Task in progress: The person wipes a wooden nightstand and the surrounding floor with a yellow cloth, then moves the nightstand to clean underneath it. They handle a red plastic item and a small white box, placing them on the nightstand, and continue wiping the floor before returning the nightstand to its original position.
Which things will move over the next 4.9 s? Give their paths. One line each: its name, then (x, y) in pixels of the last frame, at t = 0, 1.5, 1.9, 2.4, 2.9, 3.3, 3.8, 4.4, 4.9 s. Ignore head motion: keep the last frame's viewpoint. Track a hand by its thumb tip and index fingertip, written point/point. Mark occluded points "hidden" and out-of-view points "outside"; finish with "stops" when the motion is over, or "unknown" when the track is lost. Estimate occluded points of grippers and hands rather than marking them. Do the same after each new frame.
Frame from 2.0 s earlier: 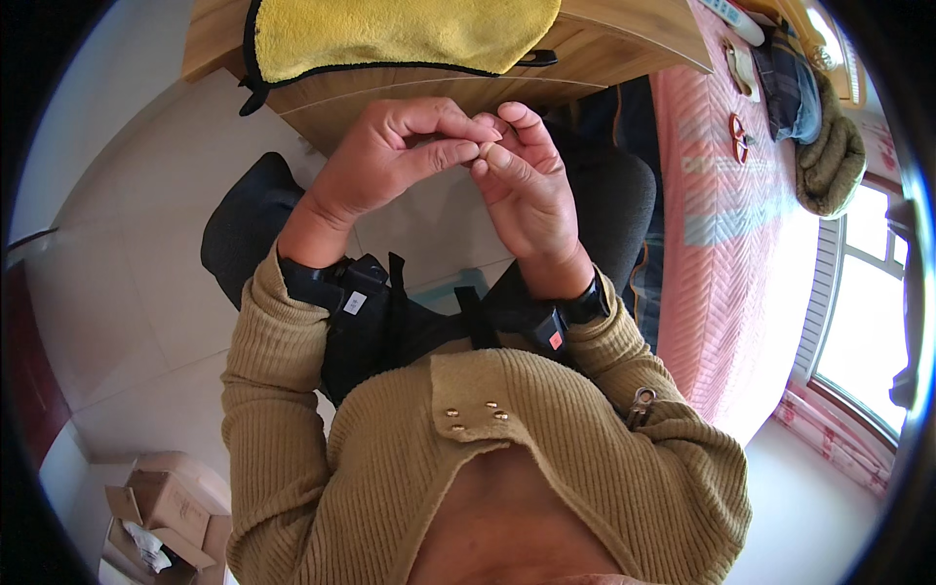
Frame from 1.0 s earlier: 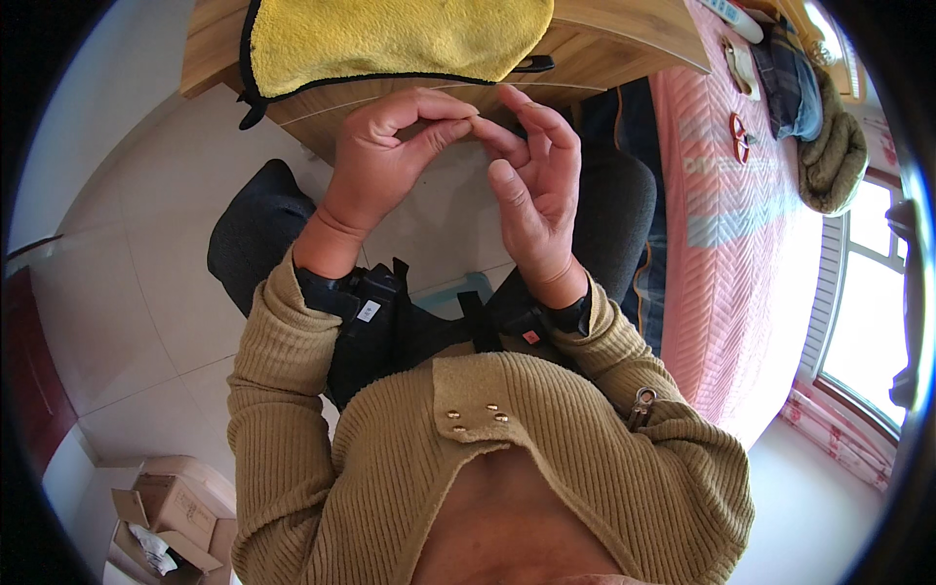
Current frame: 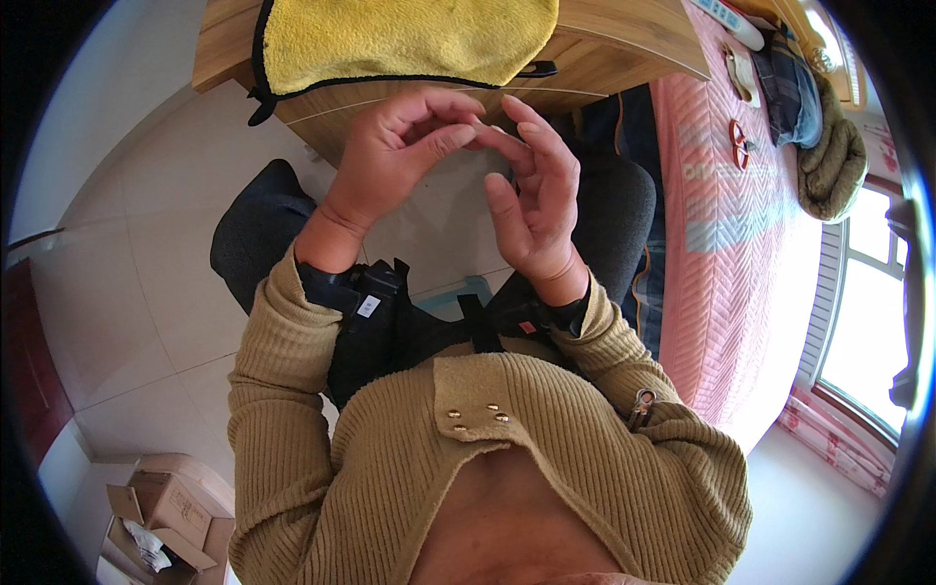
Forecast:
yellow cloth with black trim: (405, 38) outside (503, 13) (656, 53) outside outside outside outside (671, 32)
left hand: (473, 131)/(478, 117) (485, 148)/(480, 146) (470, 180)/(463, 173) (466, 198)/(463, 183) (482, 215)/(475, 203) (493, 228)/(484, 214) (491, 238)/(481, 224) (483, 207)/(474, 196) (466, 203)/(459, 189)
right hand: (489, 181)/(519, 123) (358, 62)/outside (480, 57)/outside (640, 46)/(642, 2) outside outside outside outside (664, 1)/(678, 21)

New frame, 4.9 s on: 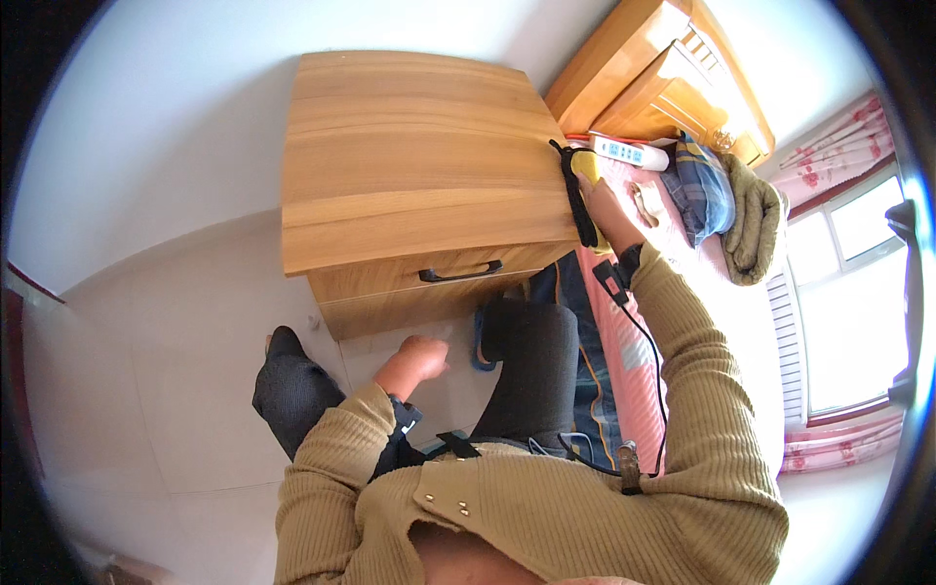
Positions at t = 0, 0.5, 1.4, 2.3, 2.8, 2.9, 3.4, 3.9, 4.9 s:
yellow cloth with black trim: (585, 197) (572, 215) (524, 86) (513, 199) (495, 183) (484, 163) (446, 83) (427, 108) (355, 45)
left hand: (445, 369)/(438, 358) (455, 374)/(448, 366) (471, 399)/(462, 387) (469, 301)/(466, 287) (377, 241)/(369, 230) (377, 245)/(373, 234) (391, 266)/(385, 254) (400, 250)/(390, 238) (415, 255)/(407, 243)
right hand: (576, 175)/(590, 185) (557, 202)/(565, 176) (501, 71)/(514, 74) (490, 204)/(491, 161) (473, 184)/(475, 145) (461, 160)/(463, 125) (421, 72)/(425, 57) (401, 105)/(407, 76) (331, 41)/(339, 41)

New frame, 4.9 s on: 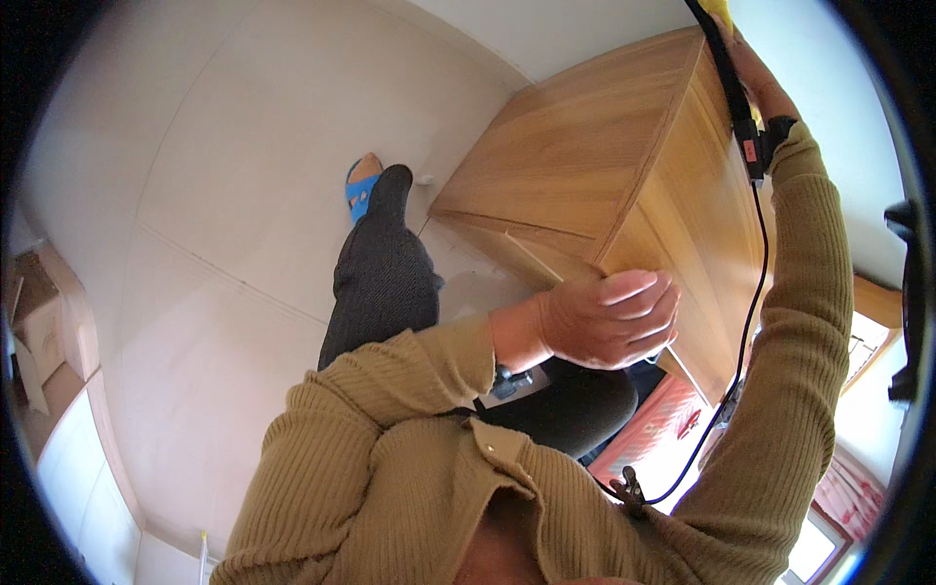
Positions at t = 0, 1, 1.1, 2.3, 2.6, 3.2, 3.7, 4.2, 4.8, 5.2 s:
yellow cloth with black trim: (727, 48) (661, 292) (666, 298) (635, 283) (659, 323) (701, 385) (699, 388) (690, 386) (683, 365) (705, 404)
left hand: (658, 335)/(662, 316) (617, 346)/(626, 335) (618, 343)/(627, 331) (538, 318)/(545, 301) (534, 311)/(548, 289) (537, 318)/(536, 298) (546, 332)/(551, 308) (579, 356)/(584, 346) (583, 352)/(595, 335) (573, 355)/(572, 342)
right hand: (721, 25)/(714, 25) (621, 306)/(634, 269) (629, 313)/(644, 279) (587, 280)/(628, 241) (628, 324)/(653, 304) (693, 390)/(717, 381) (683, 394)/(712, 383) (672, 373)/(719, 351) (668, 372)/(692, 349) (696, 415)/(724, 390)

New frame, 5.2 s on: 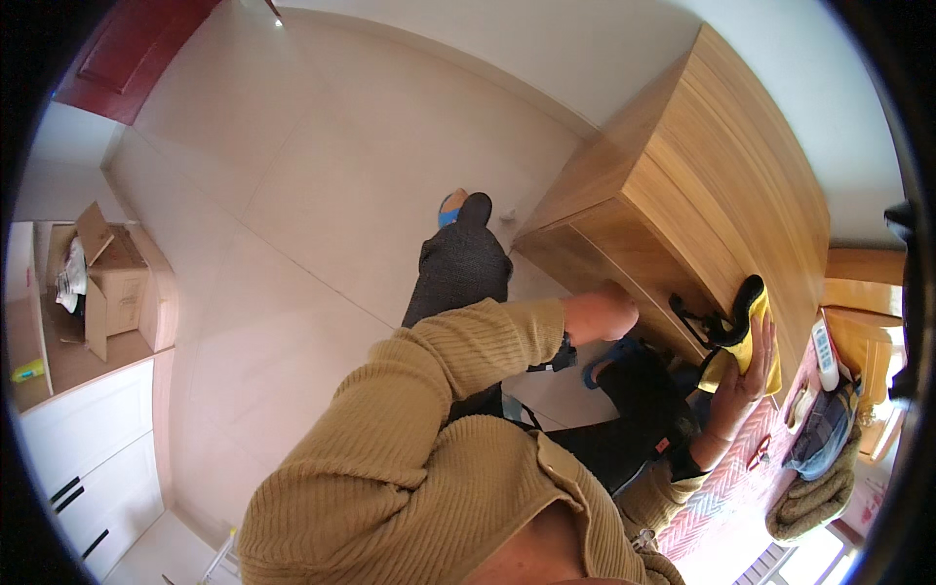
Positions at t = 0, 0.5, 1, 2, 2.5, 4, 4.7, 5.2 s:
yellow cloth with black trim: (744, 336) (737, 317) (730, 288) (719, 257) (728, 279) (475, 161) (617, 158) (592, 125)
left hand: (621, 329)/(619, 316) (627, 328)/(627, 316) (610, 326)/(609, 310) (465, 433)/(466, 402) (415, 428)/(408, 399) (366, 199)/(340, 169) (420, 230)/(386, 194) (473, 229)/(437, 190)
right hand: (739, 354)/(758, 314) (730, 325)/(754, 287) (700, 282)/(727, 241) (693, 232)/(716, 198) (701, 251)/(726, 222) (478, 161)/(481, 145) (630, 148)/(642, 144) (603, 130)/(603, 119)

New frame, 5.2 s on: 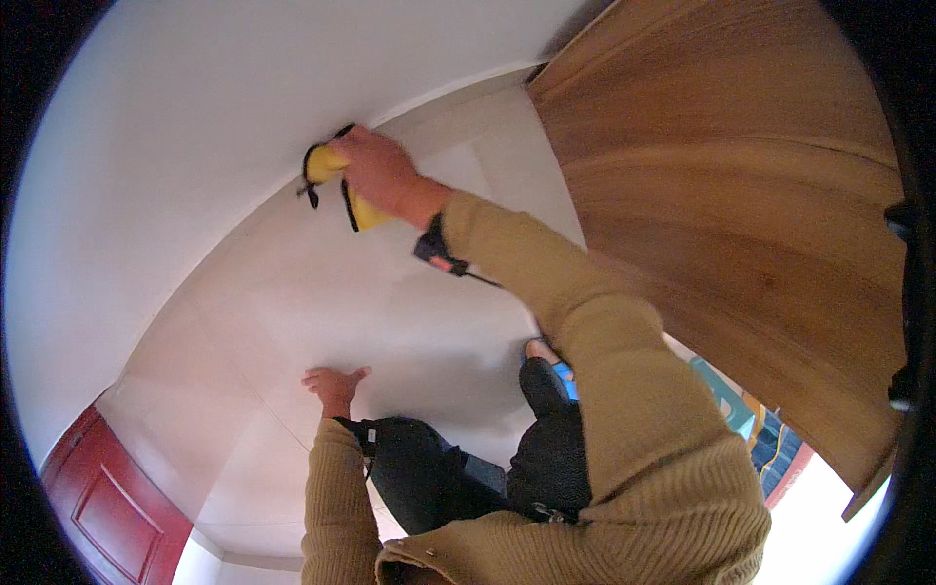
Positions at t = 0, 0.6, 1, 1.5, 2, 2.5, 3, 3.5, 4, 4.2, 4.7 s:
yellow cloth with black trim: (347, 177) (345, 239) (248, 326) (249, 376) (246, 342) (249, 321) (221, 349) (175, 435) (182, 373) (174, 374) (129, 417)
left hand: (364, 373)/(300, 372) (338, 408)/(287, 405) (299, 432)/(256, 428) (303, 420)/(264, 419) (241, 447)/(239, 461) (246, 478)/(250, 494) (243, 485)/(248, 500) stops
right hand: (366, 165)/(353, 150) (339, 230)/(348, 213) (243, 326)/(242, 311) (237, 374)/(234, 360) (251, 338)/(231, 332) (255, 320)/(243, 311) (220, 350)/(210, 347) (181, 430)/(169, 431) (190, 374)/(174, 376) (185, 377)/(169, 379) (131, 421)/(125, 420)

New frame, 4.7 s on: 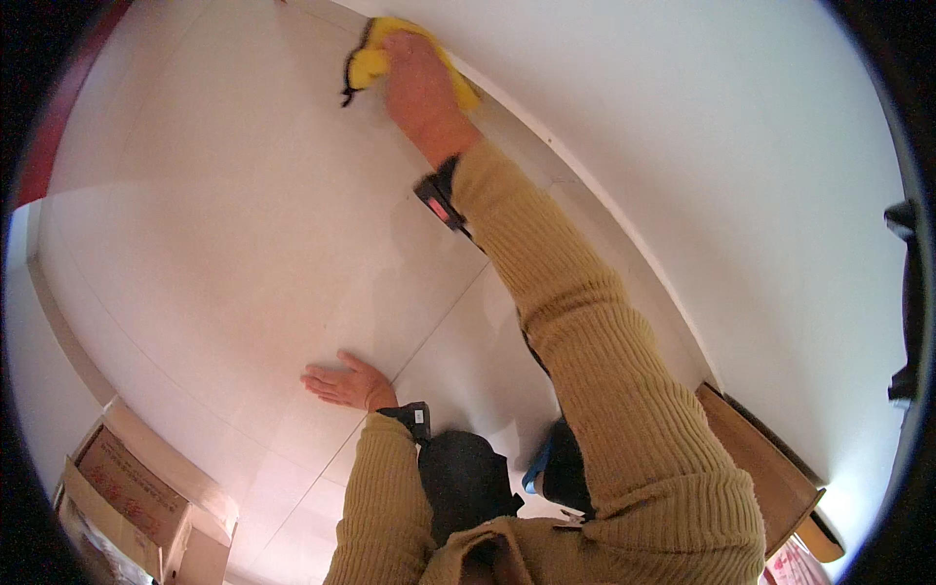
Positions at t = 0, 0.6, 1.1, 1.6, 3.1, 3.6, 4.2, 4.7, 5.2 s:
yellow cloth with black trim: (407, 66) (477, 213) (513, 216) (549, 170) (259, 30) (258, 92) (324, 43) (495, 159) (378, 74)
left hand: (340, 351)/(306, 367) (341, 352)/(307, 367) (341, 347)/(307, 365) (268, 258)/(249, 289) (275, 272)/(256, 308) (272, 270)/(255, 306) (268, 263)/(248, 300) stops
right hand: (395, 71)/(390, 50) (508, 204)/(494, 178) (535, 214)/(534, 184) (532, 170)/(529, 141) (281, 36)/(265, 18) (266, 71)/(254, 56) (330, 58)/(326, 40) (490, 177)/(499, 143) (377, 89)/(381, 66)

